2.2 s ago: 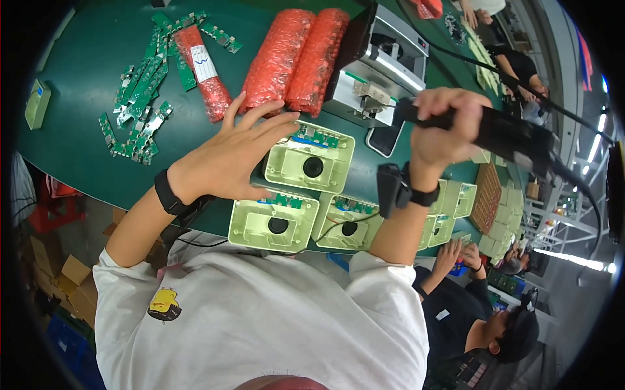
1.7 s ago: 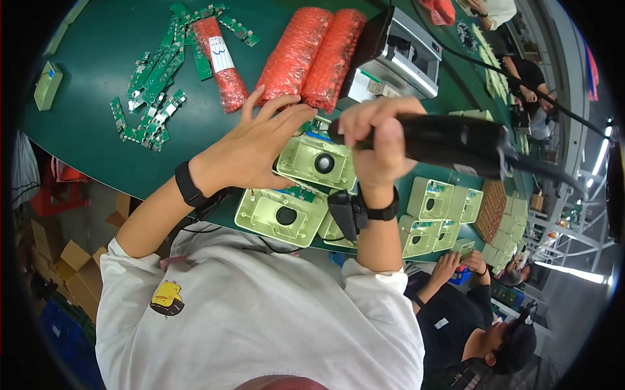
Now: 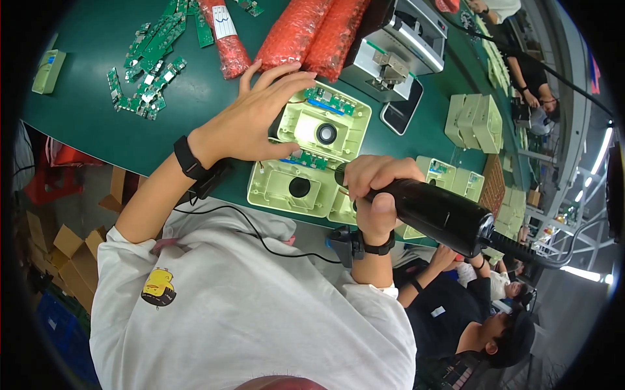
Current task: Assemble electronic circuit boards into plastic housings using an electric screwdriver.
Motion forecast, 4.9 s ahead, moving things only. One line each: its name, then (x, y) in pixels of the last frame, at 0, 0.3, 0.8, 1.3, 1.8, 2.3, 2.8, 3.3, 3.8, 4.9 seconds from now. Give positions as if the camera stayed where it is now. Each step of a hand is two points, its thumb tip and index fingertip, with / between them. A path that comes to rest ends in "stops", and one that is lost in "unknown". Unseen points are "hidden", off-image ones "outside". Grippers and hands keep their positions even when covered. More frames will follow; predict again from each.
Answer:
black electric screwdriver: (415, 205) (413, 204) (415, 212) (411, 207) (473, 177) (462, 146) (364, 193) (454, 174) (484, 120) (428, 222)
light green plastic housing: (294, 183) (294, 183) (294, 183) (294, 183) (294, 183) (282, 179) (276, 180) (287, 180) (297, 182) (298, 177)
right hand: (377, 205)/(377, 180) (371, 203)/(374, 180) (370, 213)/(376, 187) (365, 209)/(372, 184) (471, 149)/(446, 136) (458, 128)/(436, 124) (299, 196)/(316, 165) (440, 165)/(419, 145) (482, 84)/(464, 85) (406, 213)/(402, 196)

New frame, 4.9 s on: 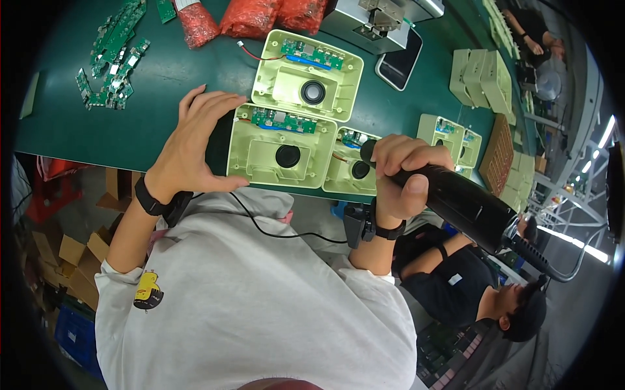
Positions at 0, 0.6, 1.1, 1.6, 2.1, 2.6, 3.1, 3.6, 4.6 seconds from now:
black electric screwdriver: (439, 193) (497, 38) (483, 198) (472, 199) (463, 187) (472, 282) (438, 297) (434, 227) (414, 130)
light green plastic housing: (308, 76) (308, 76) (308, 76) (305, 80) (312, 77) (375, 84) (468, 146) (476, 153) (476, 153)
light green plastic housing: (282, 147) (283, 151) (282, 151) (283, 153) (282, 155) (336, 181) (456, 183) (459, 187) (459, 187)
light green plastic housing: (353, 164) (353, 164) (353, 164) (353, 164) (353, 164) (353, 164) (353, 164) (357, 159) (452, 164)
left hand: (240, 179)/(243, 100) (245, 183)/(242, 106) (275, 112)/(286, 94) (279, 117)/(284, 113) (278, 124)/(278, 121) (327, 141)/(334, 142) (467, 168)/(465, 165) (323, 183)/(373, 124) (98, 27)/(91, 13)
right hand: (413, 183)/(406, 161) (478, 7)/(458, 10) (478, 185)/(465, 175) (464, 185)/(453, 175) (446, 162)/(435, 171) (473, 276)/(466, 263) (434, 283)/(430, 280) (418, 211)/(415, 213) (400, 124)/(415, 118)

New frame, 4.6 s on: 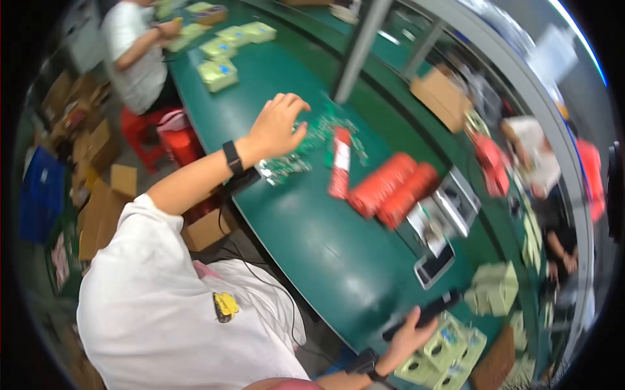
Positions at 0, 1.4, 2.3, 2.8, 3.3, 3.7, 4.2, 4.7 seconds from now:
black electric screwdriver: (425, 314) (433, 325) stops
light green plastic housing: (218, 74) (210, 141) (344, 283) (344, 283) (347, 287) (344, 287) (371, 288) (380, 283)
light green plastic housing: (219, 49) (218, 92) (336, 232) (323, 216) (323, 216) (323, 216) (323, 216) (308, 209)
green circuit board: hidden (318, 154) (380, 299) (381, 304) (361, 283) (352, 272) (384, 276) (389, 275)
left hand: (298, 124)/(301, 110) (206, 97)/(206, 93) (317, 237)/(342, 211) (293, 271)/(344, 248) (303, 283)/(340, 265) (302, 284)/(344, 271) (308, 226)/(328, 208) (265, 152)/(274, 147)
right hand: (417, 308)/(430, 309) (296, 165)/(297, 165) (374, 309)/(375, 306) (376, 314)/(375, 312) (372, 304)/(373, 298) (355, 291)/(355, 282) (385, 291)/(388, 282) (321, 228)/(328, 211)

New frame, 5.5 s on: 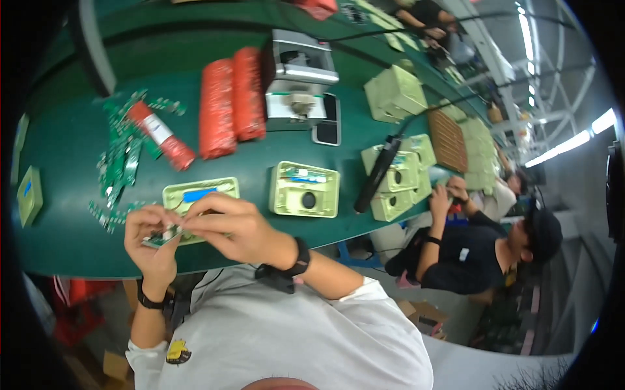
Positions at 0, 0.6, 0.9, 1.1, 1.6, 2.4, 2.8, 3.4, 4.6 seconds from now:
black electric screwdriver: (379, 174) (379, 174) (379, 174) (379, 174) (379, 174) (409, 157) (394, 90) (385, 92) (343, 117)
light green plastic housing: (306, 190) (306, 190) (306, 190) (306, 190) (306, 190) (306, 190) (309, 192) (308, 171) (304, 173)
light green plastic housing: (202, 205) (204, 211) (200, 212) (198, 211) (208, 205) (260, 197) (237, 189) stops
green circuit board: (168, 232) (196, 193) (188, 193) (185, 192) (204, 183) (271, 179) (240, 168) stops
left hand: (177, 231)/(157, 217) (186, 214)/(178, 197) (187, 216)/(183, 198) (187, 216)/(186, 197) (187, 212)/(190, 193) (244, 209)/(237, 173) (292, 222)/(284, 188) (289, 203)/(279, 161) (290, 205)/(278, 163)
right hand: (200, 230)/(192, 220) (236, 196)/(230, 195) (224, 199)/(219, 197) (222, 198)/(219, 196) (227, 197)/(225, 190) (403, 150)/(406, 151) (370, 73)/(379, 71) (344, 71)/(356, 73) (310, 115)/(328, 108)

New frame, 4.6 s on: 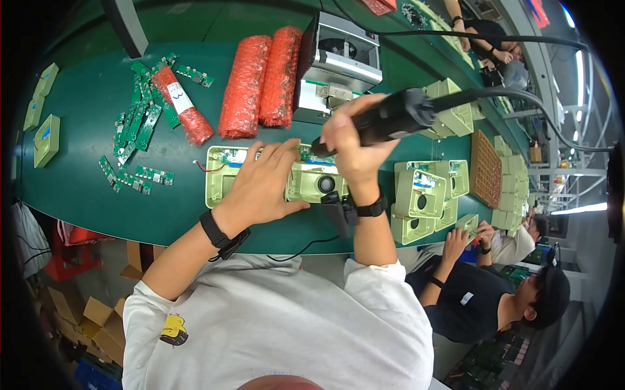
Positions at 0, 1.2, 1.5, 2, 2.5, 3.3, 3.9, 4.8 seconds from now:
black electric screwdriver: (376, 122) (411, 146) (435, 117) (403, 145) (358, 138) (387, 116) (302, 124) (476, 213)
light green plastic housing: (318, 175) (337, 186) (344, 189) (331, 193) stops
light green plastic housing: (237, 175) (237, 175) (263, 190) (277, 172) (277, 172) (288, 175) (277, 175) (282, 175)
green circuit board: (314, 154) (314, 154) (342, 169) (340, 178) (340, 178) (340, 178) (340, 178) hidden
green circuit board: (235, 156) (235, 156) (265, 170) (280, 153) (279, 152) (286, 158) (265, 156) (288, 157)
right hand: (338, 112)/(360, 107) (384, 129)/(398, 130) (407, 88)/(419, 89) (372, 121)/(391, 115) (319, 128)/(342, 119) (351, 93)/(369, 84) (268, 123)/(295, 104) (381, 176)/(409, 163)

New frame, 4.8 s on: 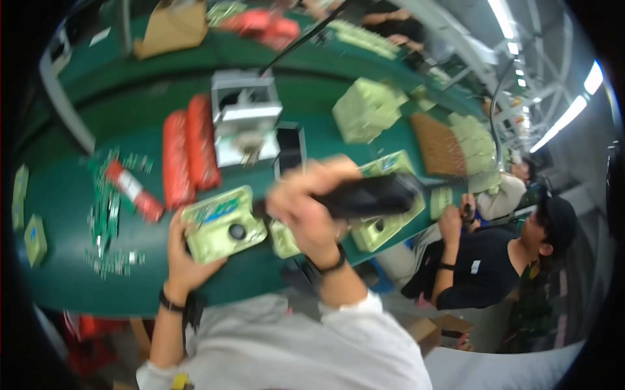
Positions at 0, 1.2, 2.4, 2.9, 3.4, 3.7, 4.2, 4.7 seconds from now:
black electric screwdriver: (347, 198) (416, 287) (326, 175) (334, 187) (341, 198) stops
light green plastic housing: (285, 239) (414, 192) hidden hidden hidden hidden hidden hidden
light green plastic housing: (225, 224) (409, 156) hidden hidden hidden hidden hidden hidden
green circuit board: (219, 208) (406, 137) hidden hidden hidden hidden hidden hidden
light green plastic housing: (35, 241) (35, 241) (39, 238) (33, 211) (33, 210) (45, 233) (73, 278) (71, 282)
light green plastic housing: hidden hidden hidden hidden hidden (29, 202) (46, 240) (47, 246)
green circuit board: (127, 257) (127, 257) (127, 257) (127, 257) (127, 257) (127, 257) (141, 246) (162, 252)
left hand: (227, 251)/(197, 216) (367, 182)/(365, 136) (39, 222)/(29, 221) unknown
right hand: (285, 197)/(310, 174) (405, 278)/(413, 279) (283, 198)/(329, 172) (225, 259)/(233, 235) (227, 259)/(236, 238) (187, 276)/(178, 264) (157, 243)/(150, 234) (177, 248)/(172, 239)

